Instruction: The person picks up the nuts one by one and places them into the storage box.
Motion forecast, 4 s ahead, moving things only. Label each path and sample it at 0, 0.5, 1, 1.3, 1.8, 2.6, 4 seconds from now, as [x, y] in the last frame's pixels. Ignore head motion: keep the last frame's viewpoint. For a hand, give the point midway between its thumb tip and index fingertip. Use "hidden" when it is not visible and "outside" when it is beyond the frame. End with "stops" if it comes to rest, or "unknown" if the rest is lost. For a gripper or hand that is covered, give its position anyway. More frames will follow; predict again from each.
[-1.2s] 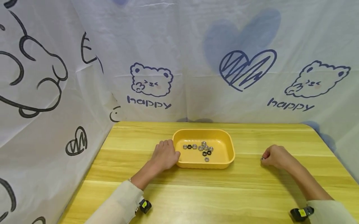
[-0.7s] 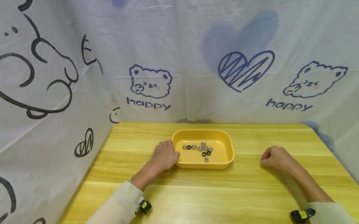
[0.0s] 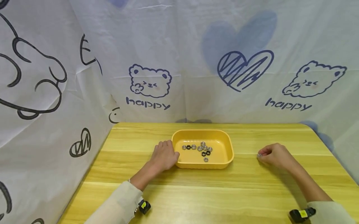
silver hex nut: [259, 156] [256, 151] [250, 148] [246, 146] [241, 143] [230, 141] [215, 145]
right hand: [253, 155] [250, 150] [244, 147] [240, 144] [235, 142] [225, 141] [212, 144]

